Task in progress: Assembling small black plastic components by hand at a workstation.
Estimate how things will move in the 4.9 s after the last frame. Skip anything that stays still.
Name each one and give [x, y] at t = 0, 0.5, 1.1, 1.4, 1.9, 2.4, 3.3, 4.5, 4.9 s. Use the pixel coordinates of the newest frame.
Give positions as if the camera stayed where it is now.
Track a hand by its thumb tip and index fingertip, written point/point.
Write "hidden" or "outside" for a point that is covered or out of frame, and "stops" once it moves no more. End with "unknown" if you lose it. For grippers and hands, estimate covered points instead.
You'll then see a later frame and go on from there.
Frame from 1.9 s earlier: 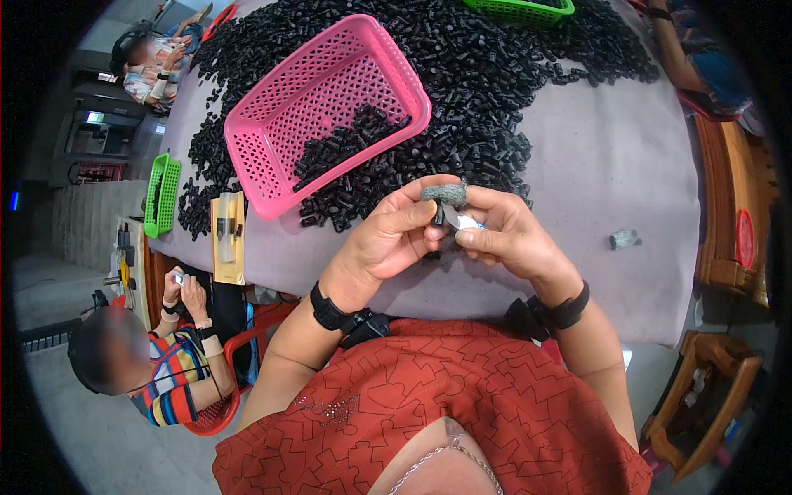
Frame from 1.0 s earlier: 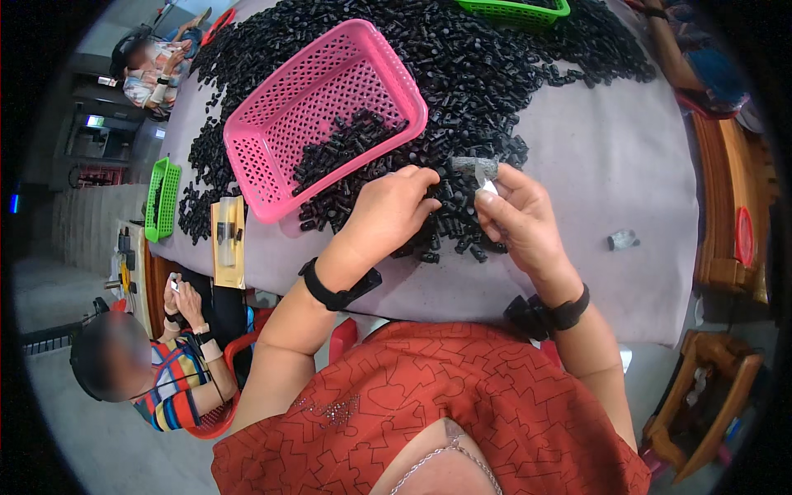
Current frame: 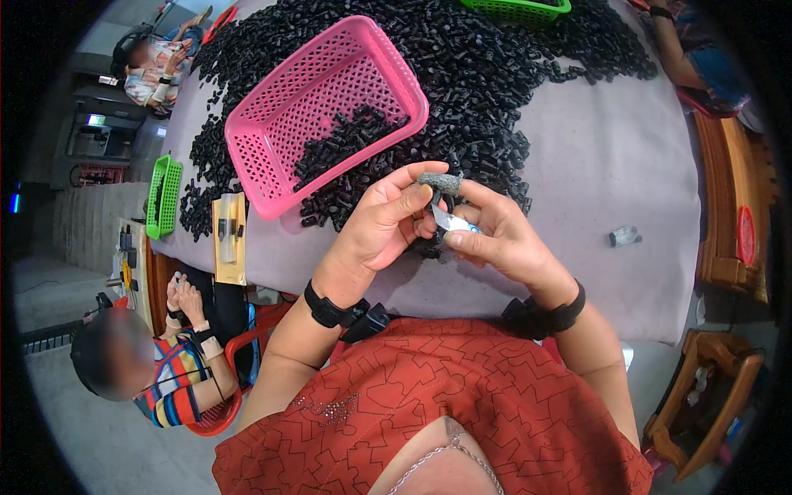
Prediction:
small trimming knife with white-wrapped handle: [453, 223] [454, 212] [452, 219] [454, 223] [452, 224] [455, 222] [452, 223] [497, 175] [489, 178]
left hand: [424, 185]/[442, 166] [425, 190]/[442, 171] [424, 190]/[438, 172] [425, 190]/[438, 172] [421, 189]/[439, 171] [425, 190]/[441, 172] [425, 194]/[438, 177] [455, 171]/[454, 155] [444, 178]/[444, 164]
right hand: [449, 234]/[436, 200] [450, 226]/[435, 203] [448, 229]/[431, 200] [449, 231]/[432, 205] [448, 234]/[432, 206] [448, 230]/[431, 201] [447, 233]/[428, 203] [488, 174]/[480, 165] [481, 179]/[473, 170]

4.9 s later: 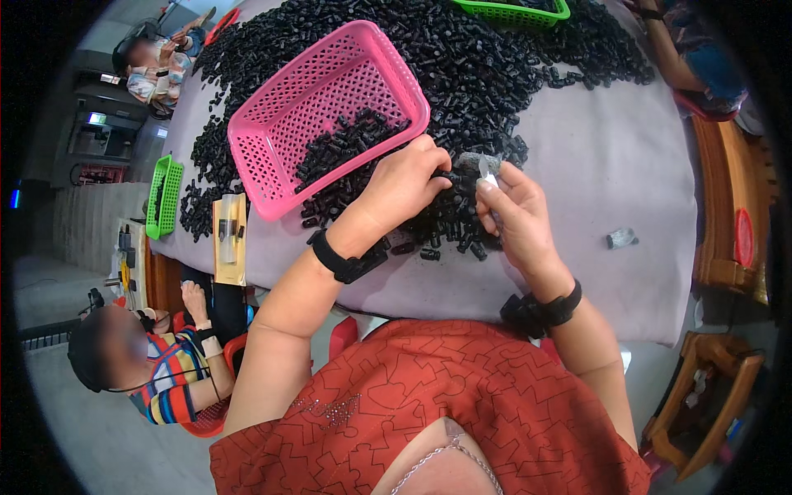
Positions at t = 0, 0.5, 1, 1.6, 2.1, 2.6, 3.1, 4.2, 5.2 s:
small trimming knife with white-wrapped handle: [489, 181] [477, 191] [450, 219] [455, 222] [454, 227] [456, 220] [462, 212] [450, 231] [456, 221]
small black plastic component: [444, 176] [458, 204] [437, 195] [437, 199] [434, 202] [437, 214] [417, 204] [428, 211] [436, 214]
left hand: [445, 181]/[444, 167] [458, 211]/[461, 203] [425, 191]/[438, 193] [423, 200]/[438, 196] [421, 203]/[433, 199] [426, 211]/[439, 205] [414, 208]/[424, 190] [414, 205]/[429, 184] [419, 203]/[432, 184]
right hand: [481, 182]/[473, 173] [468, 196]/[461, 183] [450, 228]/[437, 187] [450, 228]/[433, 192] [449, 233]/[431, 195] [449, 229]/[432, 201] [453, 221]/[438, 190] [442, 239]/[427, 196] [450, 234]/[433, 202]

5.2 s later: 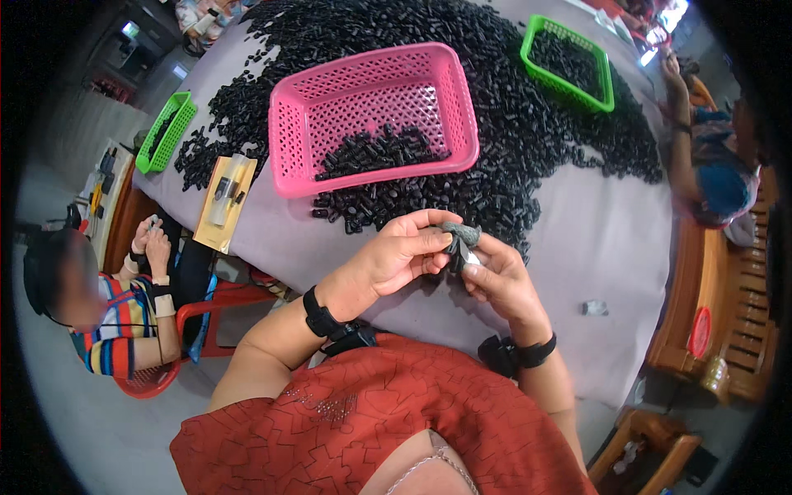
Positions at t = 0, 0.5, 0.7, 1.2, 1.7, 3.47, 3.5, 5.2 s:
small trimming knife with white-wrapped handle: [470, 257] [486, 262] [492, 256] [486, 251] [491, 241] [477, 239] [476, 240] [489, 229]
small black plastic component: hidden hidden hidden hidden [414, 221] [459, 217] [460, 218] [451, 212]
left hand: [443, 231]/[456, 218] [406, 191]/[412, 158] [418, 209]/[422, 175] [402, 160]/[403, 135] [417, 233]/[422, 208] [447, 218]/[462, 205] [447, 218]/[462, 206] [442, 207]/[460, 202]
right hand: [464, 267]/[452, 234] [475, 271]/[469, 236] [481, 264]/[475, 237] [476, 259]/[471, 235] [478, 252]/[476, 223] [472, 246]/[473, 205] [471, 246]/[472, 205] [483, 235]/[478, 213]

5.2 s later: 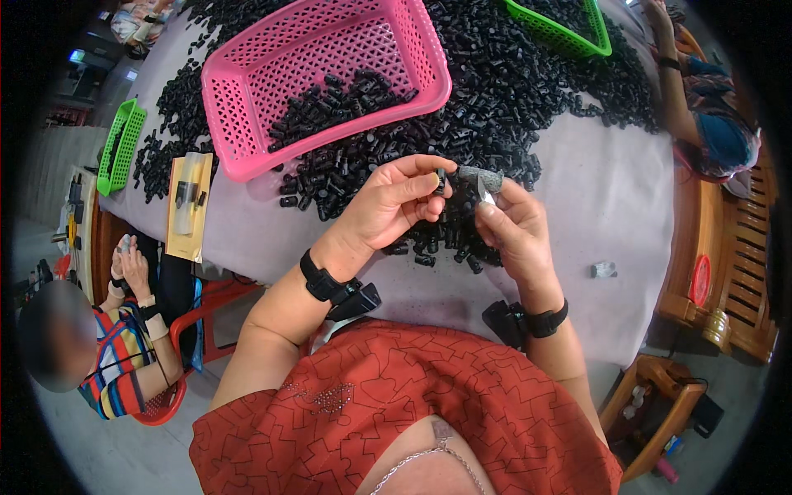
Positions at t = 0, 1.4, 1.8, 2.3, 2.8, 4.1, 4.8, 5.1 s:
small trimming knife with white-wrapped handle: [486, 197] [470, 213] [466, 225] [471, 215] [466, 227] [477, 199] [464, 259] [440, 328]
small black plastic component: [439, 181] [451, 205] [450, 200] [451, 208] [450, 202] hidden hidden hidden
small black plastic component: hidden hidden hidden hidden hidden [370, 170] [417, 228] [427, 285]
left hand: [429, 177]/[449, 167] [445, 189]/[464, 174] [441, 187]/[460, 172] [448, 195]/[465, 176] [443, 192]/[461, 173] [373, 181]/[371, 163] [405, 220]/[423, 204] [410, 285]/[435, 248]
right hand: [480, 205]/[471, 178] [462, 226]/[452, 192] [462, 235]/[448, 192] [463, 225]/[452, 192] [462, 235]/[445, 188] [472, 206]/[460, 185] [458, 270]/[448, 224] [433, 344]/[420, 280]

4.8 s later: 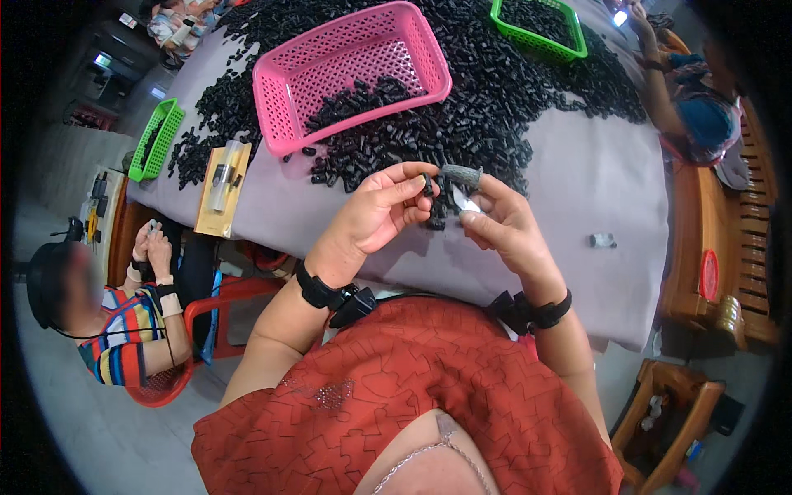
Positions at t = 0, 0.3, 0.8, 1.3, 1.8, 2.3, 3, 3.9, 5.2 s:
small trimming knife with white-wrapped handle: [468, 205] [449, 257] [438, 268] [454, 214] [464, 202] [472, 193] [476, 187] [469, 195] [468, 195]
small black plastic component: [428, 186] [437, 227] [423, 244] [433, 211] [444, 190] [448, 188] [435, 189] [434, 181] [445, 192]
left hand: [418, 177]/[433, 168] [422, 221]/[443, 197] [414, 231]/[436, 209] [421, 200]/[443, 183] [434, 179]/[452, 167] [441, 177]/[458, 169] [428, 182]/[443, 170] [424, 173]/[435, 165] [435, 177]/[447, 167]
right hand: [463, 211]/[453, 179] [444, 266]/[431, 216] [434, 281]/[421, 229] [449, 225]/[436, 210] [460, 208]/[445, 188] [469, 196]/[453, 180] [470, 191]/[458, 177] [463, 198]/[452, 178] [462, 201]/[450, 189]

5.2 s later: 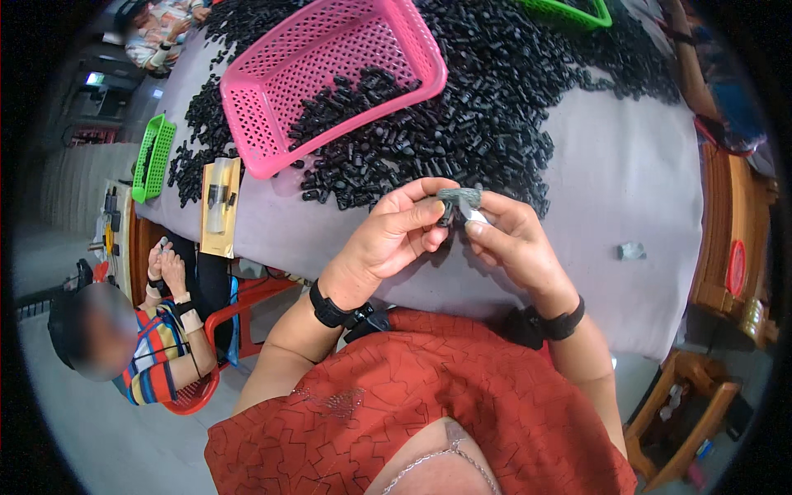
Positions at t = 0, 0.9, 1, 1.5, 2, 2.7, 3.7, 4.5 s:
small black plastic component: hidden [410, 186] [413, 181] [445, 198] [448, 210] [448, 213] [428, 190] [444, 211]
left hand: [433, 197]/[448, 179] [412, 192]/[413, 178] [416, 189]/[417, 179] [432, 187]/[449, 172] [436, 197]/[459, 179] [438, 201]/[462, 183] [414, 182]/[433, 170] [433, 202]/[454, 183]
right hand: [466, 225]/[453, 207] [476, 212]/[463, 200] [474, 215]/[462, 200] [465, 230]/[453, 184] [466, 226]/[451, 205] [466, 223]/[453, 213] [471, 212]/[461, 194] [460, 232]/[444, 204]

